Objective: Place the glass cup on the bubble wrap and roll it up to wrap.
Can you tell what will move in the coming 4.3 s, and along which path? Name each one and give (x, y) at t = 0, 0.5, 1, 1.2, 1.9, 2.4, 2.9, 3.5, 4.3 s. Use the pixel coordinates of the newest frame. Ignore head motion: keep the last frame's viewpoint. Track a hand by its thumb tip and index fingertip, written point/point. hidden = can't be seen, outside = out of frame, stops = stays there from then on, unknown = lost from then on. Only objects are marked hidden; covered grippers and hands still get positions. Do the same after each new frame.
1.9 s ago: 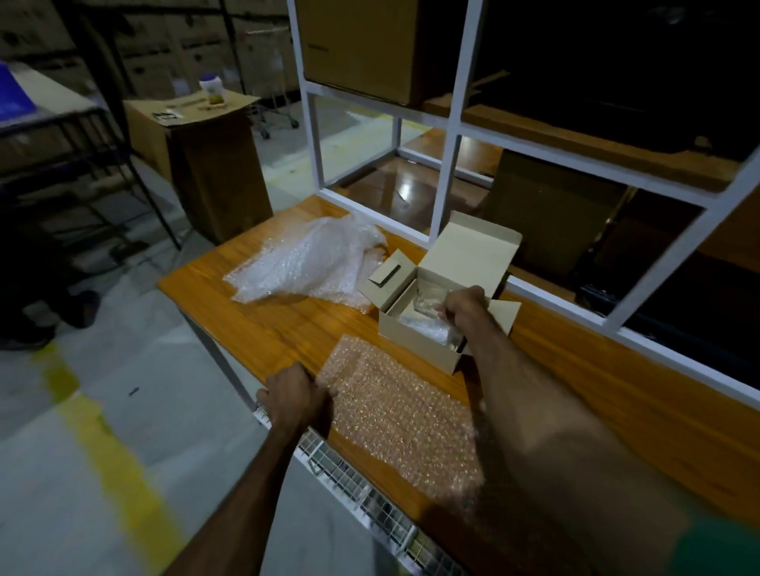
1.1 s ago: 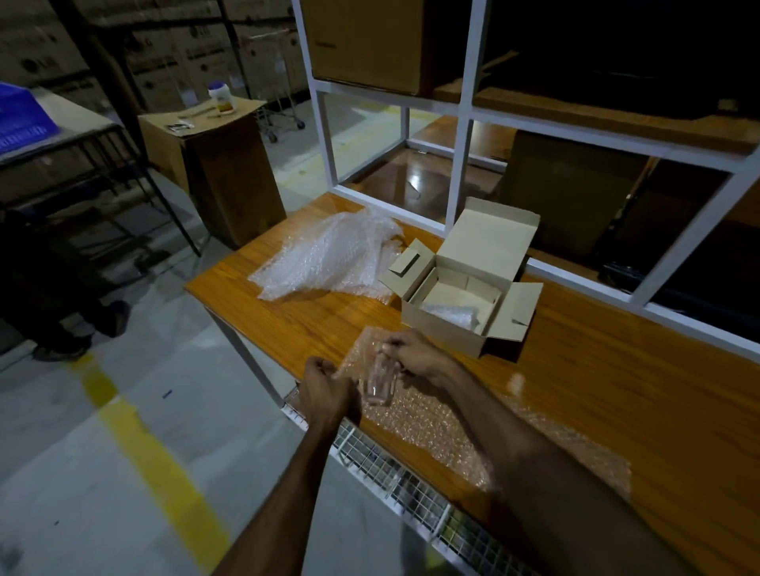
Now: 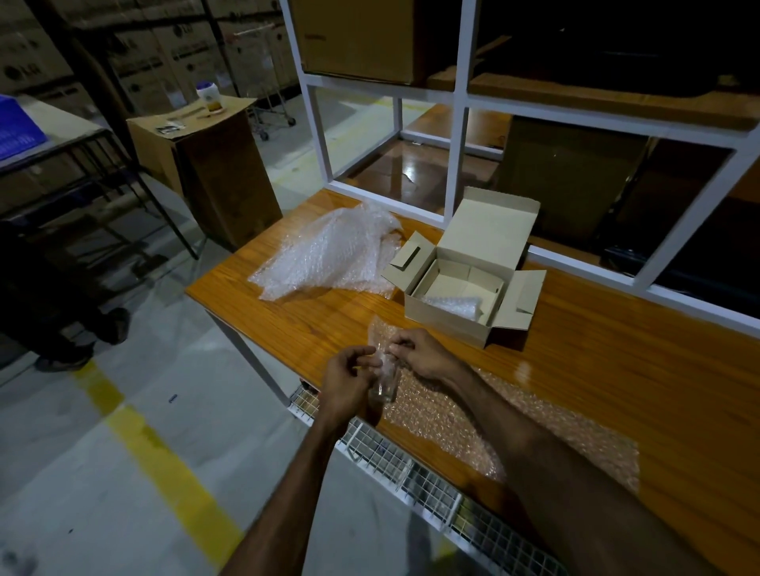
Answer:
clear glass cup: (385, 375) (392, 373) (415, 376) (420, 371) (426, 385) (447, 382) (469, 403) (499, 413) (527, 437)
bubble wrap sheet: (475, 422) (486, 422) (513, 425) (516, 424) (517, 423) (533, 431) (543, 434) (553, 426) (550, 423)
left hand: (369, 375)/(373, 355) (398, 375)/(375, 363) (424, 378)/(413, 371) (424, 389)/(422, 379) (404, 387)/(415, 373) (456, 398)/(432, 391) (455, 395)/(450, 385) (510, 419)/(483, 417) (544, 453)/(514, 449)
right hand: (392, 348)/(385, 350) (405, 353)/(398, 353) (421, 364)/(415, 368) (419, 356)/(425, 376) (415, 357)/(434, 383) (458, 380)/(462, 388) (474, 387)/(481, 420) (499, 395)/(503, 430) (542, 444)/(546, 470)

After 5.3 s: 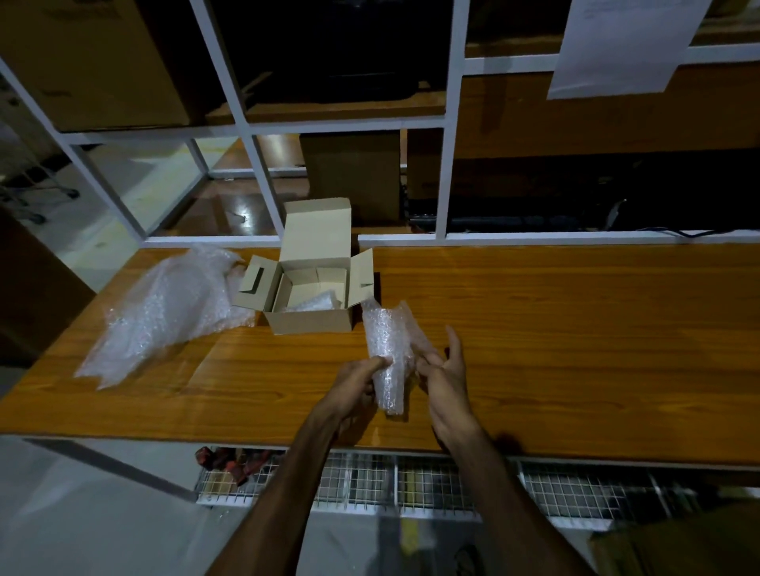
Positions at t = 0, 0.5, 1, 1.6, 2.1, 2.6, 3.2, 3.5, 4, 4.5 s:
clear glass cup: (388, 366) (391, 362) (395, 361) (391, 356) (401, 351) (392, 351) (386, 349) (384, 346) (381, 339) (379, 340)
bubble wrap sheet: (391, 356) (395, 349) (395, 355) (391, 351) (400, 346) (392, 351) (386, 350) (384, 347) (381, 341) (379, 342)
left hand: (392, 359)/(397, 368) (390, 363)/(400, 374) (395, 366)/(403, 370) (394, 356)/(400, 353) (401, 362)/(402, 345) (391, 352)/(398, 341) (385, 350)/(395, 332) (384, 347)/(393, 328) (382, 341)/(387, 320) (381, 340)/(387, 324)
right hand: (416, 363)/(449, 325) (398, 340)/(426, 281) (388, 311)/(395, 306) (386, 325)/(390, 314) (395, 313)/(410, 291) (398, 306)/(386, 315) (378, 329)/(379, 318) (374, 331)/(382, 328) (373, 321)/(369, 295) (379, 315)/(371, 308)

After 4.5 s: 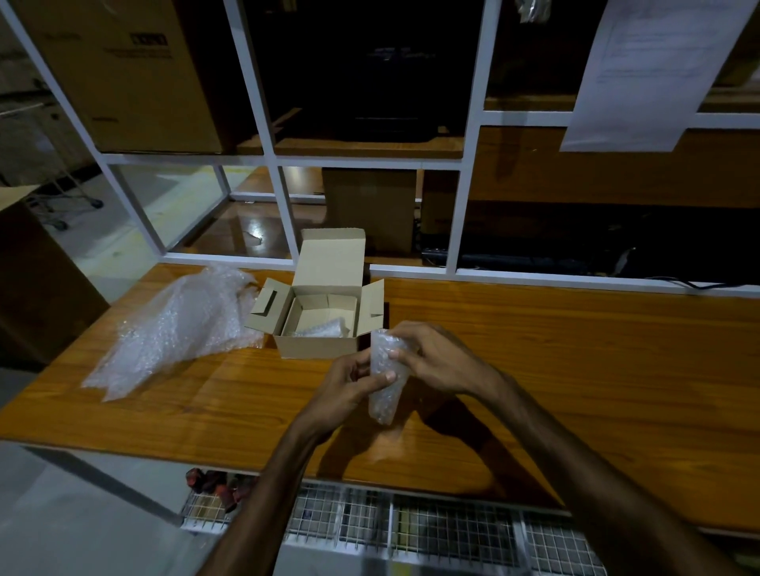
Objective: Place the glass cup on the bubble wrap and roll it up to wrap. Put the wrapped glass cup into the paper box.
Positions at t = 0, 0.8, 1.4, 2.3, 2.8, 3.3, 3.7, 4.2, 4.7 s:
clear glass cup: (387, 373) (385, 373) (381, 368) (394, 333) (392, 334) (391, 319) (379, 318) (347, 295) (321, 293)
bubble wrap sheet: (387, 375) (385, 375) (381, 369) (392, 333) (391, 334) (390, 319) (379, 318) (347, 295) (321, 293)
left hand: (390, 373)/(396, 358) (383, 371)/(393, 354) (379, 365)/(390, 351) (367, 349)/(369, 344) (357, 337)/(355, 343) (379, 325)/(356, 313) (379, 311)/(353, 309) (346, 286)/(335, 272) (324, 279)/(312, 256)
right hand: (389, 348)/(381, 340) (386, 349)/(384, 341) (382, 345)/(375, 338) (418, 316)/(406, 315) (416, 321)/(401, 320) (408, 320)/(395, 317) (384, 327)/(377, 318) (350, 295)/(341, 257) (306, 289)/(311, 260)

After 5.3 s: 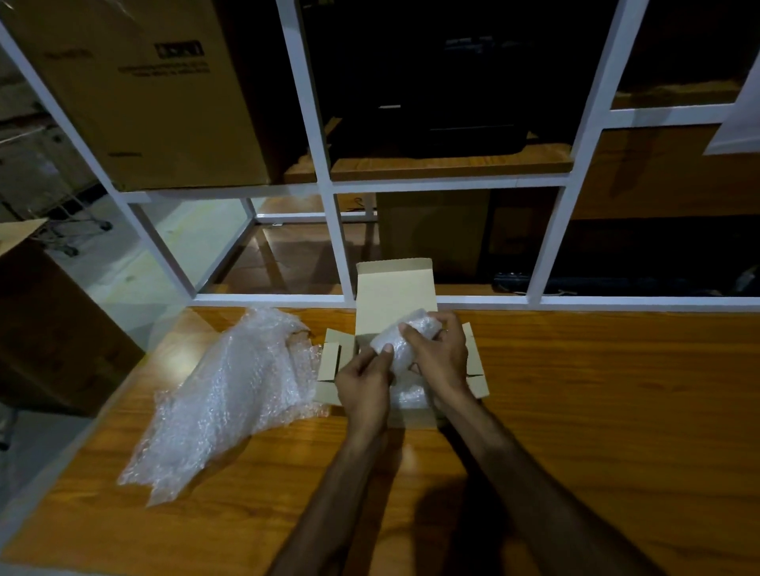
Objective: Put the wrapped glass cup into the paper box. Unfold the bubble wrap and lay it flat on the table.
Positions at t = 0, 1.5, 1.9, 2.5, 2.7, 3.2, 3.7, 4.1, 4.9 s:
clear glass cup: (404, 340) (398, 367) stops
bubble wrap sheet: (404, 340) (398, 367) stops
bubble wrap sheet: (223, 394) (223, 394) (223, 394) (223, 394) (223, 394) (223, 394) (229, 386) (234, 382) (236, 380)
left hand: (389, 349)/(395, 351) (383, 385)/(381, 359) (390, 364)/(383, 362) (375, 387)/(379, 359) (363, 377)/(371, 349) (286, 450)/(287, 437) (226, 455)/(183, 426) (192, 422)/(199, 394) (222, 391)/(234, 381)
right hand: (402, 325)/(428, 314) (420, 376)/(421, 355) (416, 378)/(420, 364) (423, 380)/(425, 365) (426, 362)/(426, 344) (355, 419)/(346, 423) (286, 417)/(278, 418) (277, 417)/(266, 409) (246, 398)/(245, 376)

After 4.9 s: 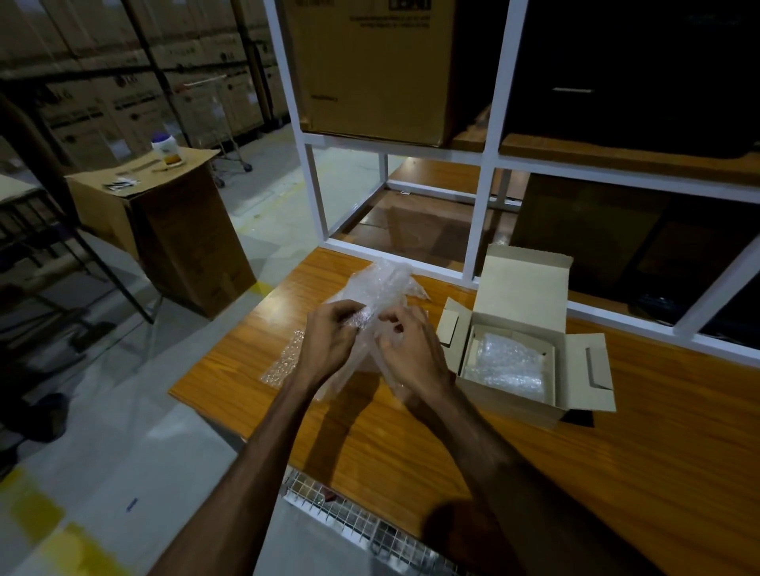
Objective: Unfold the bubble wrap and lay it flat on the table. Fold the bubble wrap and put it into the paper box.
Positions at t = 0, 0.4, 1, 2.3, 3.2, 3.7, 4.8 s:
bubble wrap sheet: (366, 316) (376, 321) (383, 306) (409, 282) (600, 500) outside (662, 567)
left hand: (360, 320)/(372, 314) (372, 290)/(376, 285) (325, 251)/(345, 244) (326, 242)/(344, 224) (443, 515)/(485, 500) outside (586, 551)/(544, 475)
right hand: (377, 333)/(380, 313) (411, 297)/(407, 289) (447, 275)/(445, 277) (517, 295)/(504, 279) outside outside outside

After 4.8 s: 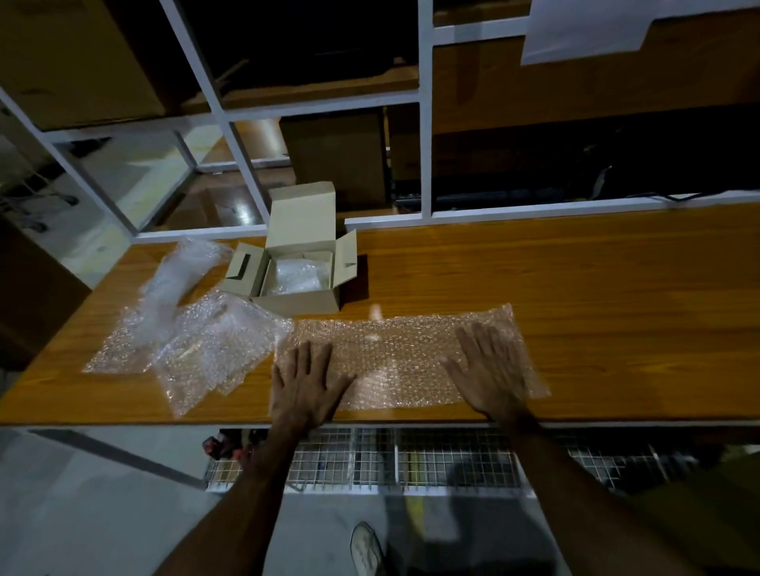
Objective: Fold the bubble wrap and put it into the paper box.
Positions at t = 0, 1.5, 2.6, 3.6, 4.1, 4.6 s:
bubble wrap sheet: (404, 361) (442, 344) (464, 352) (490, 352) (499, 349) (499, 354)
left hand: (348, 370)/(324, 339) (480, 331)/(481, 334) (436, 359)/(425, 331) (469, 332)/(471, 325) (494, 394)/(517, 392) (495, 382)/(491, 345)
right hand: (446, 355)/(464, 326) (519, 377)/(526, 362) (483, 354)/(496, 326) (509, 367)/(519, 368) (523, 346)/(527, 358) (504, 362)/(484, 320)

